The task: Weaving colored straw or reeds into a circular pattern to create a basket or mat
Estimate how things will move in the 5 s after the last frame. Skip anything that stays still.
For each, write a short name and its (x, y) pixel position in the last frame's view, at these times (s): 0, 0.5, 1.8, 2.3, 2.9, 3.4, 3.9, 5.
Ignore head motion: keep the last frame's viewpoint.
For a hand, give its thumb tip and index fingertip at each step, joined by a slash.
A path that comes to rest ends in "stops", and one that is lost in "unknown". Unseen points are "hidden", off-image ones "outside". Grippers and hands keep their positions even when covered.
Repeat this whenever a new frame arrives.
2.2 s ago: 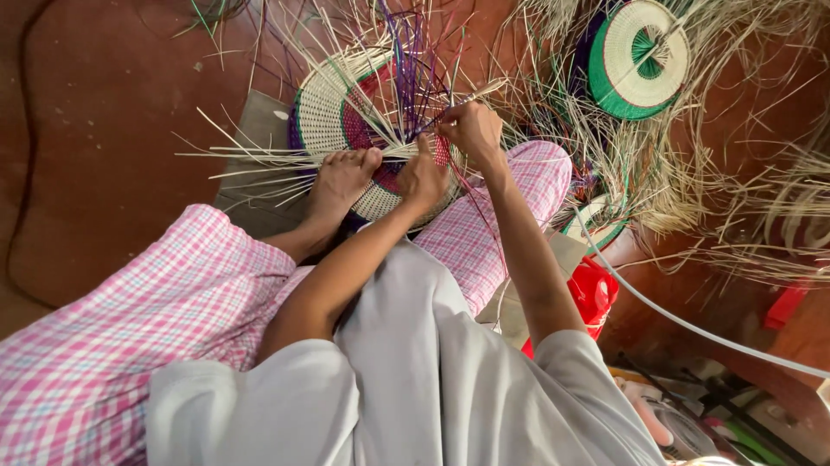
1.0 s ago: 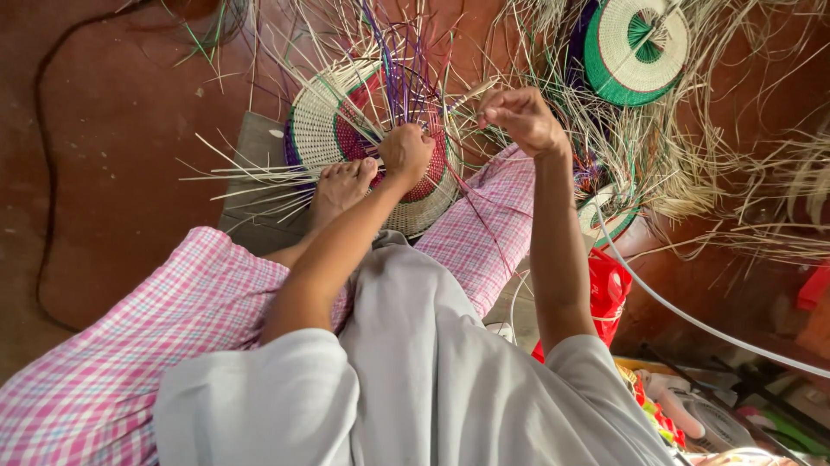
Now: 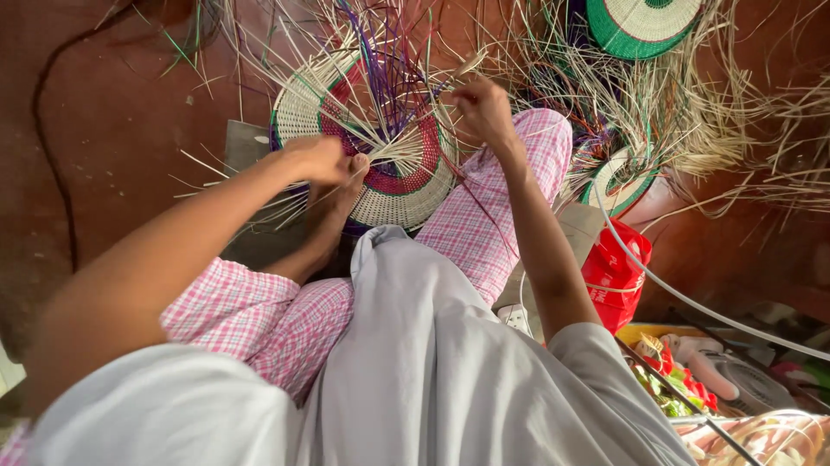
bunch of red straw strands: (423, 84) (431, 92) (425, 88) (425, 112) (407, 49) (387, 34) (417, 97) (422, 93)
left hand: (346, 179)/(324, 176) (397, 144)/(381, 145) (310, 206)/(298, 210) (429, 94)/(427, 104) outside outside (423, 123)/(418, 130) (428, 112)/(418, 108)
right hand: (458, 98)/(450, 96) (447, 116)/(445, 103) (422, 151)/(406, 132) (494, 247)/(497, 245) (532, 220)/(532, 217) (540, 248)/(568, 199) (525, 345)/(530, 308) (416, 147)/(419, 145)

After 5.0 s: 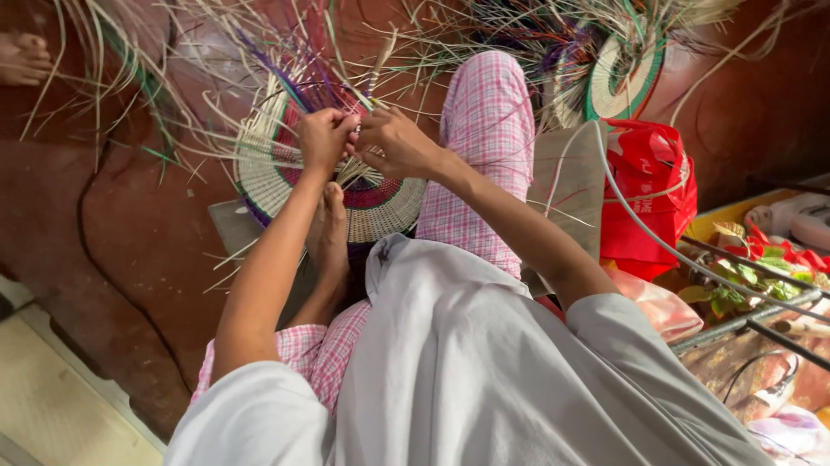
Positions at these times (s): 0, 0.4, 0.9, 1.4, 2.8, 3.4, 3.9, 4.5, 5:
bunch of red straw strands: (345, 106) (354, 119) (356, 114) (348, 111) (362, 115) (352, 111) stops
left hand: (362, 119)/(354, 118) (366, 130)/(366, 127) (362, 127)/(349, 114) (357, 120)/(358, 125) (365, 123)/(344, 101) (358, 117)/(360, 122) (370, 119)/(354, 104) (366, 120)/(365, 126) (360, 120)/(363, 127)
right hand: (363, 160)/(366, 156) (365, 130)/(361, 119) (389, 130)/(388, 137) (346, 108)/(356, 111) (381, 132)/(386, 139) (354, 125)/(359, 124) (386, 119)/(393, 125) (358, 104)/(374, 110) (360, 104)/(366, 106)

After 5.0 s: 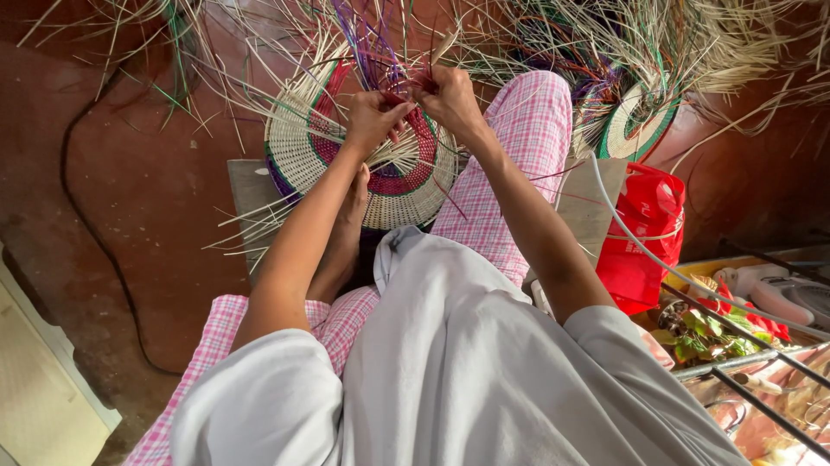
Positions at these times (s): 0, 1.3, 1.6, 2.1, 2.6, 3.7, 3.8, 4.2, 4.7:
bunch of red straw strands: (409, 93) (408, 97) (410, 92) (406, 93) (398, 83) (407, 83) (408, 85) (402, 74) (420, 72)
left hand: (412, 104)/(412, 112) (411, 106)/(401, 104) (409, 110)/(402, 105) (411, 108)/(404, 102) (405, 101)/(397, 90) (411, 108)/(398, 100) (418, 105)/(399, 97) (409, 100)/(397, 95) (410, 100)/(401, 84)
right hand: (411, 89)/(417, 93) (434, 122)/(436, 122) (426, 129)/(438, 123) (426, 123)/(435, 115) (392, 78)/(394, 82) (425, 95)/(424, 92) (427, 95)/(428, 102) (400, 79)/(406, 76) (424, 74)/(427, 78)

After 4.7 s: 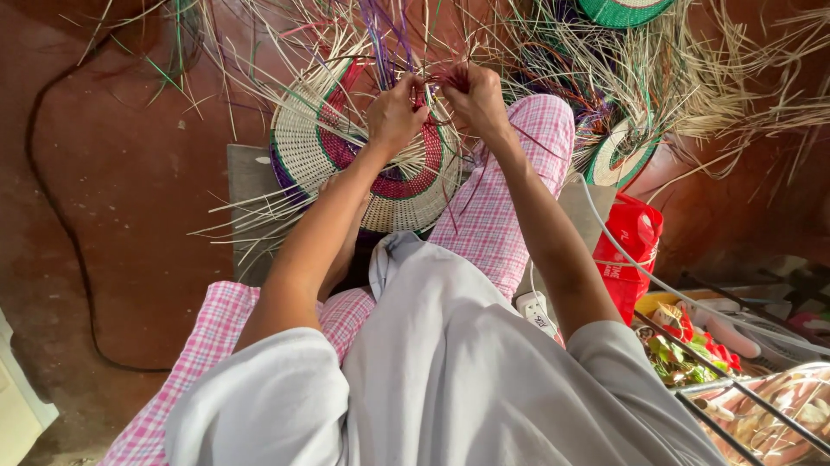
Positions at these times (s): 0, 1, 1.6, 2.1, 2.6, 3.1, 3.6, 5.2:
round woven straw piece with red ring: (366, 146) (365, 146) (366, 145) (367, 145) (372, 147) (372, 147) (382, 143) (382, 141)
bunch of red straw strands: (438, 82) (432, 94) (429, 92) (425, 80) (443, 91) (545, 170) (534, 165) (534, 165)
left hand: (427, 107)/(421, 90) (434, 109)/(421, 90) (427, 101)/(416, 100) (427, 96)/(416, 106) (383, 49)/(398, 46) (413, 63)/(406, 31) (436, 162)/(446, 104) (458, 72)/(450, 89)
right hand: (444, 83)/(447, 88) (434, 111)/(437, 118) (434, 105)/(437, 110) (428, 86)/(434, 90) (462, 148)/(465, 144) (528, 163)/(518, 177) (573, 190)/(609, 161) (552, 19)/(544, 29)

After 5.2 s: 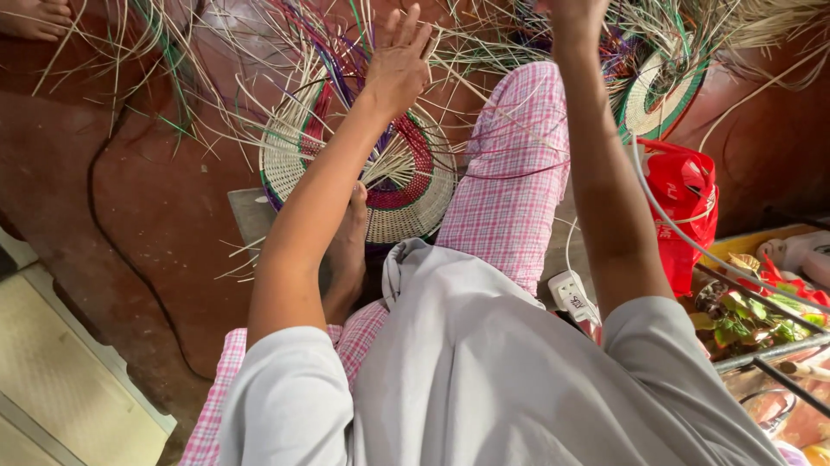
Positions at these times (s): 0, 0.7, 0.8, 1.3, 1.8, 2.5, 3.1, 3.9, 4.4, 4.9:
bunch of red straw strands: (499, 162) (499, 162) (499, 162) (499, 162) (441, 140) (440, 130) (454, 149) (444, 140) stops
left hand: (420, 71)/(416, 89) (425, 61)/(416, 83) (419, 74)/(408, 85) (422, 77)/(427, 62) (406, 117)/(396, 107) (404, 105)/(402, 83) (426, 75)/(412, 89) (402, 104)/(399, 104) (403, 111)/(395, 107) (404, 113)/(395, 107)
right hand: outside/(491, 6) (524, 25)/(501, 3) (458, 125)/(434, 120) (415, 114)/(416, 125) (410, 119)/(403, 118) (413, 98)/(409, 95) (432, 115)/(424, 125) (418, 126)/(419, 119) stops

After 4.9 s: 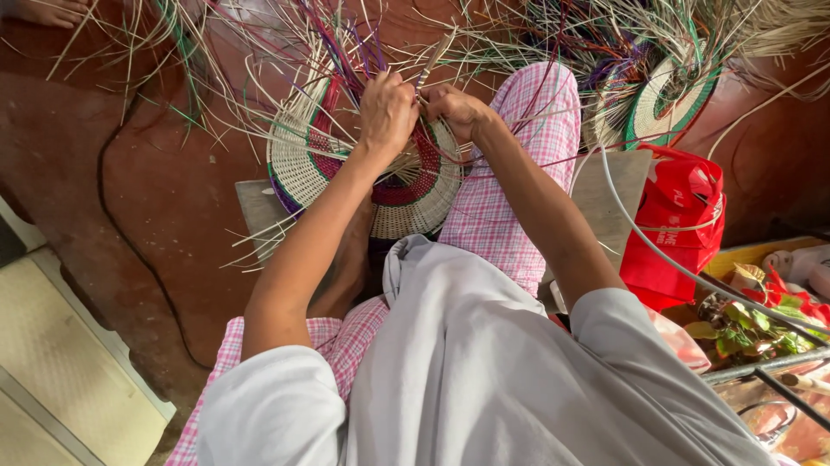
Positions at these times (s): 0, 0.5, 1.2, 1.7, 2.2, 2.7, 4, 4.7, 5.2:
bunch of red straw strands: (454, 136) (453, 130) (462, 147) (449, 132) (453, 134) (446, 125) (454, 182) stops
bunch of cream straw strands: hidden hidden hidden hidden (363, 125) (379, 116) (394, 132) (373, 176) (329, 187)
left hand: (415, 106)/(406, 100) (414, 108)/(408, 111) (422, 82)/(424, 85) (444, 59)/(435, 64) (417, 109)/(407, 93) (412, 101)/(402, 100) (397, 134)/(398, 145) (384, 152)/(388, 163) (326, 198)/(329, 206)

